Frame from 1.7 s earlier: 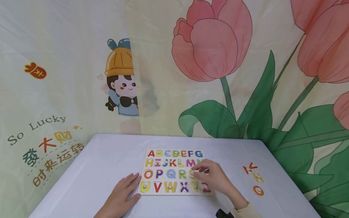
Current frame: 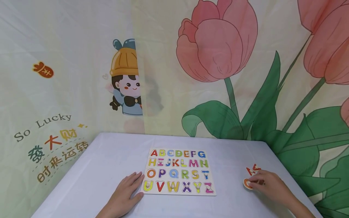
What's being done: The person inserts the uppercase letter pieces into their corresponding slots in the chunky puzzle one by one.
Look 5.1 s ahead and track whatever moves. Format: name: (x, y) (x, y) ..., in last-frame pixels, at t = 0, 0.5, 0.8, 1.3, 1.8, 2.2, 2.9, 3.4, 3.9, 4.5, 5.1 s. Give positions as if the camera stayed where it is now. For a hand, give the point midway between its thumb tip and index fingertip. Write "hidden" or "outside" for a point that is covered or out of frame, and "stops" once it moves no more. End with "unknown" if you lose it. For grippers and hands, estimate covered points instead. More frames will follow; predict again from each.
orange letter O piece: (249, 183) (232, 179) (229, 180) (230, 180) (230, 180) (230, 180) (228, 177) (227, 178) (227, 178) (227, 178) (201, 171)
right hand: (248, 186) (232, 180) (229, 181) (229, 182) (229, 182) (228, 183) (227, 180) (226, 180) (225, 179) (225, 179) (200, 172)

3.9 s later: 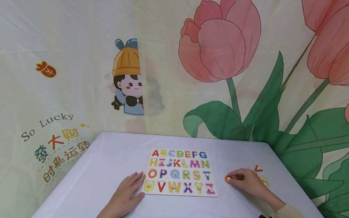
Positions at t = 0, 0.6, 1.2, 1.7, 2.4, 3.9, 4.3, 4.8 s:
orange letter O piece: (228, 179) (228, 179) (203, 172) (172, 172) (152, 173) stops
right hand: (227, 180) (227, 180) (201, 172) (169, 172) (151, 172) (154, 173) (177, 172) (231, 173)

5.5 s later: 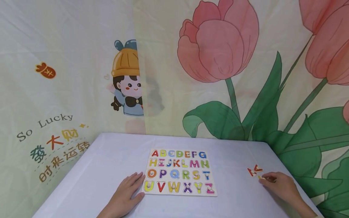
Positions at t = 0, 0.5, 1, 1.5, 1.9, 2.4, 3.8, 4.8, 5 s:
yellow letter H piece: (262, 179) (257, 179) (233, 180) (227, 181) (227, 181) (226, 180) (223, 180) stops
right hand: (261, 180) (257, 179) (231, 180) (225, 181) (228, 181) (227, 182) (221, 182) stops

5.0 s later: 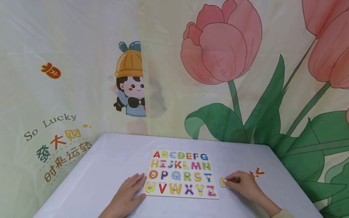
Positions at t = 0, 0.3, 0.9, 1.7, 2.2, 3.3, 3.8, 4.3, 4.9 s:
yellow letter H piece: (224, 182) (219, 182) (201, 177) (167, 165) (155, 164) stops
right hand: (224, 183) (218, 183) (201, 179) (166, 167) (154, 164) (152, 164) (162, 161) (213, 166) (252, 175)

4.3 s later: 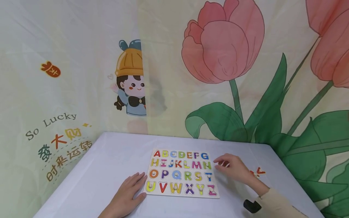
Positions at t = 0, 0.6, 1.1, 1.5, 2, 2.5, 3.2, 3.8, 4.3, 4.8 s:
red letter V piece: (252, 173) (253, 173) (253, 174) (242, 175) (235, 180) (236, 180) (235, 180) (232, 180) (216, 178) (186, 181)
right hand: (214, 166) (253, 174) (254, 175) (242, 177) (233, 182) (235, 178) (234, 182) (233, 181) (215, 179) (184, 181)

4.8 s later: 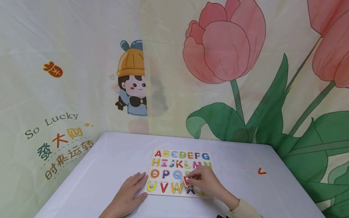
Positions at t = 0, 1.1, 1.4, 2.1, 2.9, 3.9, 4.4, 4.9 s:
red letter V piece: (187, 181) (163, 187) stops
red letter A piece: (262, 172) (262, 172) (262, 172) (262, 172) (261, 172) (246, 175) (241, 179) (241, 179)
right hand: (184, 181) (160, 186) (160, 187) (192, 174) (259, 173) (247, 176) (240, 180) (241, 179)

